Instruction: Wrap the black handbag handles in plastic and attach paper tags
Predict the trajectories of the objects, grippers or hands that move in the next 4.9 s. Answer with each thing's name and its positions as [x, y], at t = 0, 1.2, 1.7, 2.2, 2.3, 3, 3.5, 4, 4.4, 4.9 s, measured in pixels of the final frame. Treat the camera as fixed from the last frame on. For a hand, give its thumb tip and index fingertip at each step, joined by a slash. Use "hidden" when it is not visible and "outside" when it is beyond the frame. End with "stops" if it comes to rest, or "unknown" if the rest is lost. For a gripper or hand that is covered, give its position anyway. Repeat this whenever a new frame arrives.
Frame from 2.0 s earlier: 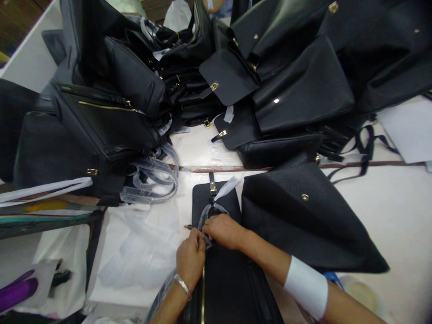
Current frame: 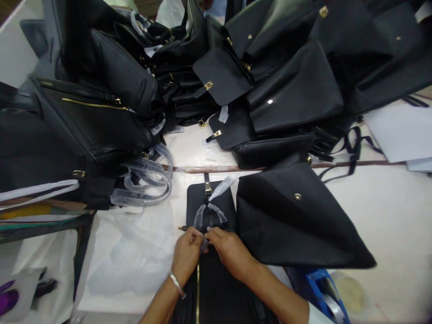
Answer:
clear plastic-sleeved bag straps: [205, 234] [210, 232] [207, 236] [200, 249] [200, 248] [199, 251] [199, 257] [194, 255] [190, 253] [187, 259]
left hand: [200, 236]/[202, 241] [206, 231]/[208, 235] [206, 239]/[203, 238] [194, 247]/[196, 246] [192, 246]/[195, 245] [191, 258]/[191, 261] [193, 255]/[190, 262] [193, 242]/[194, 254] [178, 255]/[180, 253] [170, 274]/[170, 288]
right hand: [213, 241]/[206, 238] [219, 241]/[216, 237] [222, 237]/[218, 239] [223, 229]/[221, 232] [222, 228]/[221, 229] [219, 229]/[216, 226] [220, 229]/[215, 225] [200, 235]/[200, 233] [205, 228]/[205, 228] [205, 227]/[204, 227]

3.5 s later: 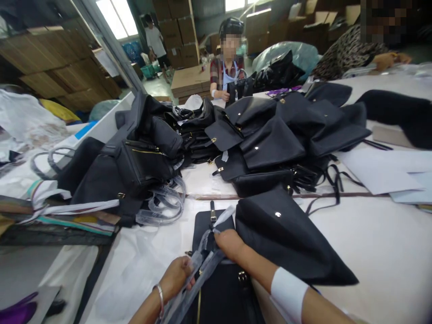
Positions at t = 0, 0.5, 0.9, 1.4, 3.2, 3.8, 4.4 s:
clear plastic-sleeved bag straps: [201, 266] [198, 266] [195, 263] [191, 268] [184, 262] [211, 254] [218, 233]
left hand: [197, 262]/[193, 270] [197, 252]/[198, 265] [185, 258]/[186, 260] [178, 268]/[177, 284] [183, 253]/[180, 264] [197, 260]/[206, 272] [222, 250]/[223, 251]
right hand: [220, 244]/[216, 241] [203, 248]/[204, 246] [208, 244]/[208, 245] [208, 245]/[207, 245] outside/[180, 292] [208, 235]/[208, 241] [237, 298]/[230, 294]

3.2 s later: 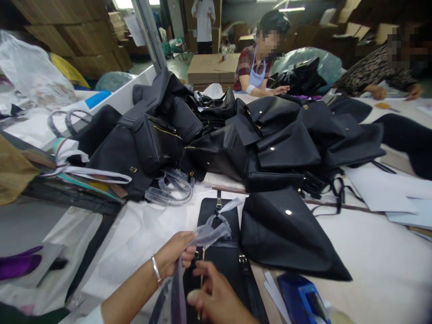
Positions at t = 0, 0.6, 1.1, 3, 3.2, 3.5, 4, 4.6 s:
clear plastic-sleeved bag straps: [197, 241] [223, 235] [230, 219] [221, 226] stops
small white paper sheet: hidden hidden hidden [332, 257] [332, 257] [329, 253] [350, 263] [410, 301]
left hand: [200, 233]/[195, 242] [214, 240]/[220, 253] [230, 238]/[229, 239] unknown
right hand: [192, 295]/[195, 266] [221, 222]/[219, 227] [246, 280]/[239, 275] [333, 260]/[340, 256] [337, 260]/[341, 255] [335, 256]/[339, 258] [368, 274]/[360, 274] outside/[410, 307]

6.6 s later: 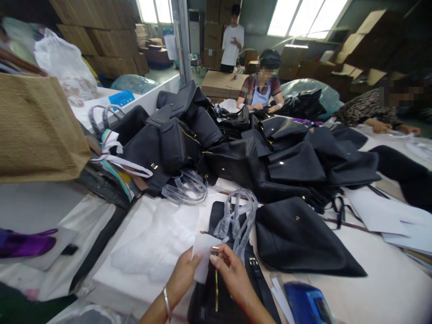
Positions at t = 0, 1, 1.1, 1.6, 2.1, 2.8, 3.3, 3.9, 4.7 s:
small white paper sheet: [203, 257] [216, 268] [216, 268] [218, 270] [220, 266] [220, 267] [223, 267] [228, 263] [231, 265]
left hand: [204, 252]/[209, 245] [216, 270]/[223, 257] [216, 270]/[224, 260] [219, 271]/[226, 262] [222, 257]/[224, 250] [221, 255]/[226, 257] [227, 259]/[231, 255] [231, 268]/[230, 262] [233, 266]/[233, 267]
right hand: [214, 257]/[212, 255] [222, 253]/[221, 244] [221, 253]/[219, 248] [224, 252]/[222, 252] [232, 252]/[228, 246] [233, 268]/[229, 268] [229, 259]/[228, 259] [231, 255]/[235, 265] [235, 257]/[238, 266]

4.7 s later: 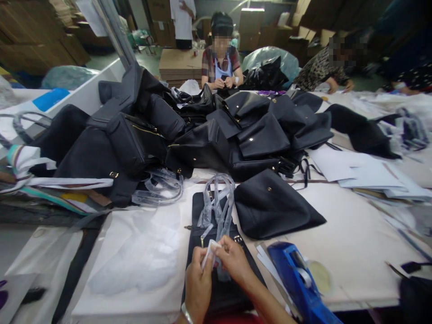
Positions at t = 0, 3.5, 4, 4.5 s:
small white paper sheet: [210, 255] [221, 269] [218, 273] [213, 274]
left hand: [211, 255]/[213, 255] [230, 264]/[226, 266] [226, 264]/[225, 268] [222, 262]/[222, 266]
right hand: [213, 246]/[218, 252] outside outside [286, 296]/[276, 287]

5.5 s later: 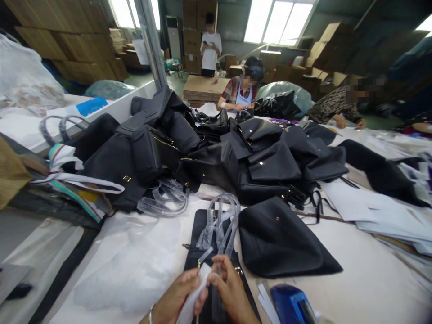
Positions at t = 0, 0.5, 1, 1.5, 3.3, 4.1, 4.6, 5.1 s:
small white paper sheet: [198, 286] [205, 292] [192, 303] [191, 304] hidden hidden hidden [205, 303]
left hand: [205, 277]/[209, 285] [210, 282]/[210, 277] [188, 298]/[200, 306] [190, 309]/[201, 300] unknown
right hand: [210, 275]/[212, 266] [213, 276]/[211, 269] [208, 287]/[208, 275] [195, 315]/[194, 308] outside outside outside outside

